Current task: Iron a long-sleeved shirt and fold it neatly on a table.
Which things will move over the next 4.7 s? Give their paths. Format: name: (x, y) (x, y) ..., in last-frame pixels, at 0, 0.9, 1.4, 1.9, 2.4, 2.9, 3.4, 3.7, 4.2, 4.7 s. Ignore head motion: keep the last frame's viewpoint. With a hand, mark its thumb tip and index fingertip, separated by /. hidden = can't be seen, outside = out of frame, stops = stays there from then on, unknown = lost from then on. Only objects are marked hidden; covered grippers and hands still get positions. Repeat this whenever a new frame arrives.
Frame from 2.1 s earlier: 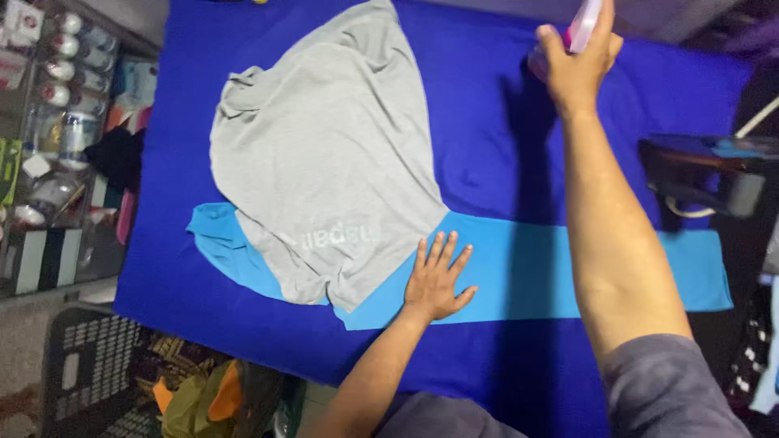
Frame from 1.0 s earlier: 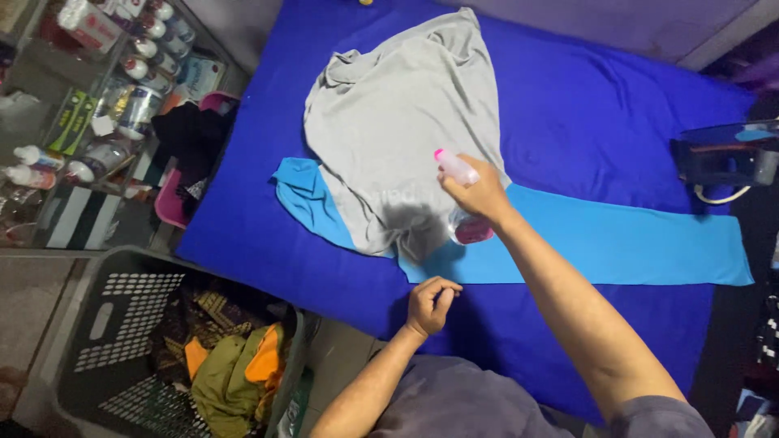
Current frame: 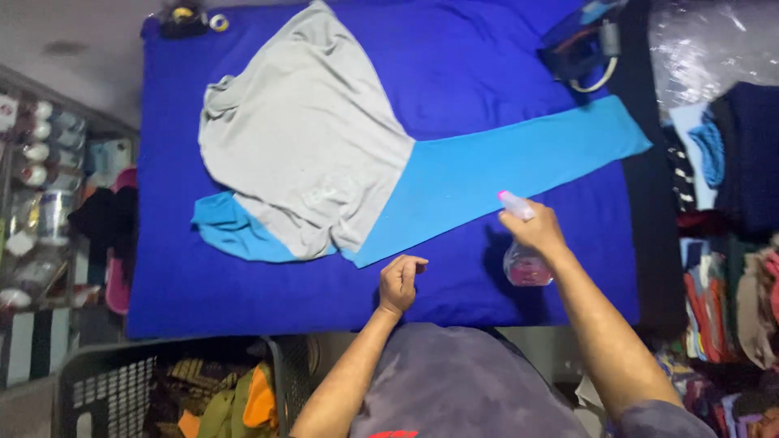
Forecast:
spray bottle with pink nozzle: (525, 249) (458, 109) (399, 16) (387, 28) stops
dark clothes iron with white cord: (584, 46) (584, 46) (584, 46) (584, 46) (581, 27) (530, 129) (454, 181) (440, 177) (415, 212) (426, 197)
left hand: (410, 260)/(423, 262) (411, 186)/(419, 190) (404, 74)/(407, 71) (424, 119)/(426, 115) (440, 201)/(442, 197) (401, 229)/(401, 223) (400, 263)/(388, 238) (382, 269)/(368, 246) (351, 263)/(339, 251) (350, 266)/(330, 253)
right hand: (502, 214)/(509, 203) (437, 82)/(449, 70) outside (524, 69)/(530, 73) (583, 32)/(611, 26) (527, 132)/(548, 109) (437, 185)/(448, 169) (422, 186)/(433, 168) (399, 227)/(409, 207) (404, 205)/(417, 186)

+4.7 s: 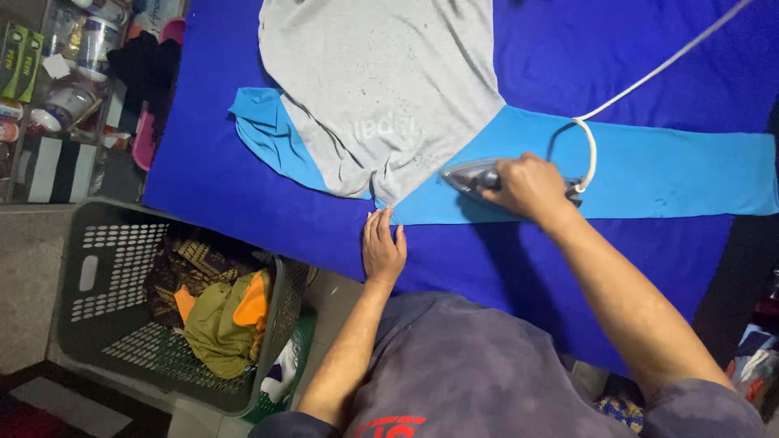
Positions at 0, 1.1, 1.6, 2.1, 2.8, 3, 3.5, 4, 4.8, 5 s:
dark clothes iron with white cord: (505, 185) (528, 213) (613, 180) (719, 179) (777, 166) (744, 182) (734, 202) (675, 200) (495, 168) (471, 168)
left hand: (401, 226)/(387, 208) (448, 231)/(450, 217) (510, 228)/(515, 207) (513, 228)/(517, 210) (516, 225)/(521, 207) (516, 226)/(520, 208) (511, 228)/(518, 210) (485, 227)/(493, 210) (410, 222)/(411, 209) (402, 217)/(400, 211)
right hand: (485, 189)/(508, 175) (508, 229)/(525, 215) (580, 179)/(611, 171) (685, 178)/(727, 168) (743, 163)/outside (717, 191)/(754, 182) (697, 218)/(727, 206) (644, 218)/(669, 199) (472, 188)/(492, 168) (442, 179)/(467, 168)

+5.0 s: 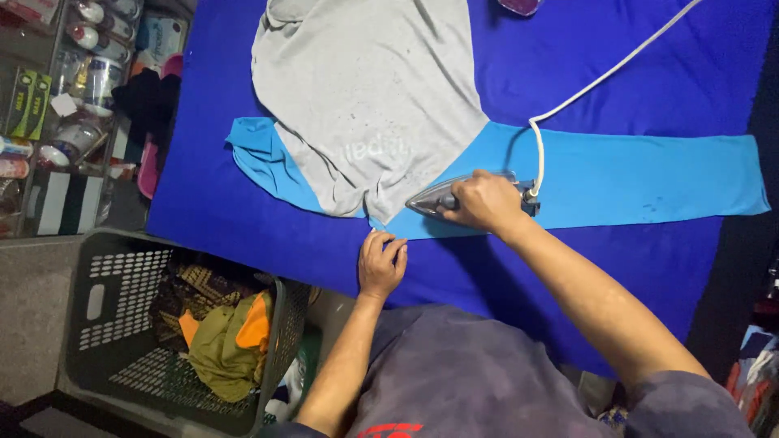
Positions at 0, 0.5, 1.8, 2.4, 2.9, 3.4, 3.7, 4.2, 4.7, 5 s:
grey shirt with blue long sleeves: (389, 112) (389, 112) (389, 112) (389, 112) (389, 112) (389, 112) (389, 112) (416, 105) (449, 92) (458, 113)
dark clothes iron with white cord: (469, 201) (498, 194) (753, 172) outside outside stops
left hand: (404, 247)/(403, 241) (401, 242)/(394, 245) (551, 197)/(545, 156) (554, 196)/(550, 155) (551, 201)/(547, 159) (468, 234)/(469, 216) (413, 235)/(407, 216) (430, 221)/(425, 196) (401, 187)/(413, 171) (434, 209)/(431, 192)
right hand: (441, 211)/(465, 199) (471, 202)/(490, 185) (756, 144)/outside outside (747, 100)/(777, 99) (501, 221)/(504, 217) (431, 243)/(431, 233) (456, 227)/(455, 214) (549, 222)/(546, 208) (559, 239)/(570, 231)

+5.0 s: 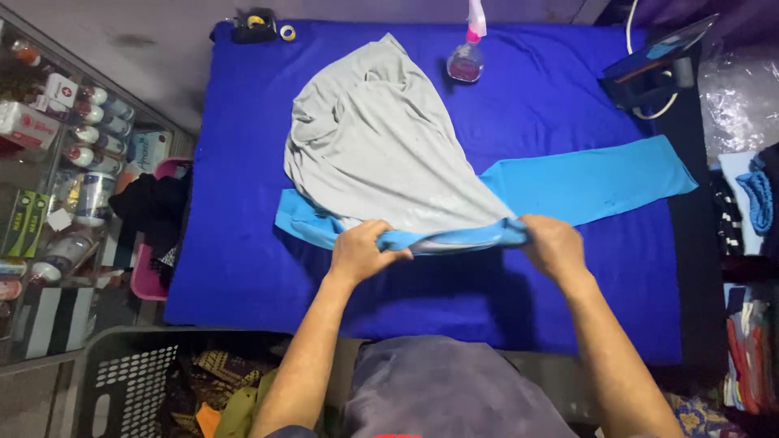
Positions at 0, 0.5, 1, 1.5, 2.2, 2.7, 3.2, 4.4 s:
grey shirt with blue long sleeves: (402, 164) (432, 169) (433, 170) (445, 183) (537, 215) (472, 145) (438, 163) (438, 174)
left hand: (394, 245)/(388, 230) (434, 244)/(435, 239) (408, 212)/(399, 204) (424, 257)/(422, 247) (459, 254)/(462, 251) (340, 216)/(350, 214) (350, 249)/(350, 253) (348, 255)/(320, 248)
right hand: (512, 246)/(518, 236) (580, 166)/(587, 146) (587, 156)/(584, 144) (587, 190)/(585, 184) (575, 134)/(570, 131) (384, 75)/(392, 32) (414, 284)/(408, 257) (391, 280)/(391, 270)

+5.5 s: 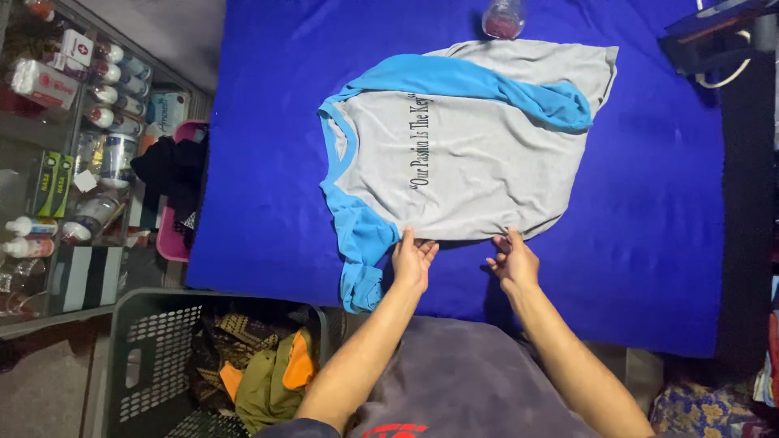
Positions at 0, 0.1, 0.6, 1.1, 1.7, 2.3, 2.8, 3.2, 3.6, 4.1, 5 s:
grey shirt with blue long sleeves: (465, 148) (462, 149) (455, 152) (456, 157) (452, 153) (442, 151) (445, 158) (445, 157) (452, 155) (450, 147) (448, 145)
left hand: (409, 229)/(416, 229) (399, 225)/(411, 226) (364, 222)/(380, 215) (378, 237)/(392, 240) (390, 235)/(398, 244) (374, 234)/(382, 242) (381, 240)/(385, 248) (400, 254)/(402, 269) (472, 261)/(468, 251) (562, 246)/(566, 236) (570, 240)/(568, 233)
right hand: (512, 228)/(503, 236) (503, 226)/(490, 236) (550, 193)/(543, 186) (562, 241)/(580, 237) (574, 212)/(578, 215) (589, 198)/(593, 198) (599, 234)/(605, 232) (579, 238)/(586, 236) (556, 221)/(563, 219) (590, 236)/(595, 238) (582, 232)/(588, 233)

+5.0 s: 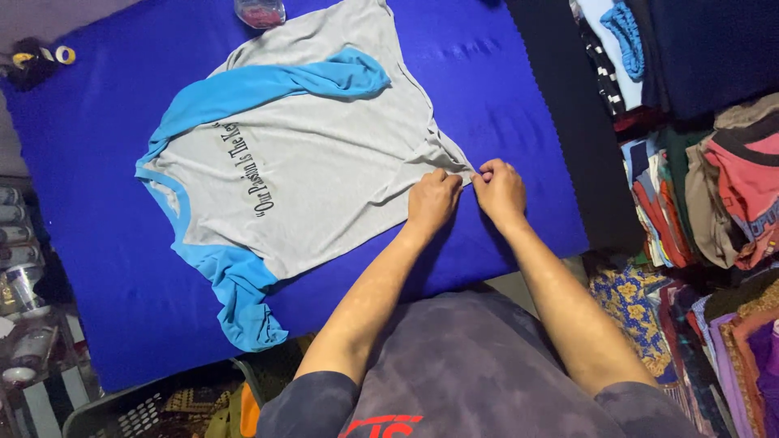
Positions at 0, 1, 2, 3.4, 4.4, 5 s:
grey shirt with blue long sleeves: (310, 151) (321, 153) (303, 155) (297, 139) stops
left hand: (462, 189)/(458, 184) (469, 222)/(469, 222) (310, 264)/(304, 254) (211, 262)/(209, 267) (180, 247)/(160, 248) (234, 224)/(211, 209)
right hand: (474, 174)/(482, 173) (494, 211)/(498, 208) (353, 251)/(354, 244) (218, 224)/(221, 218) (144, 167)/(124, 149) (292, 131)/(288, 117)

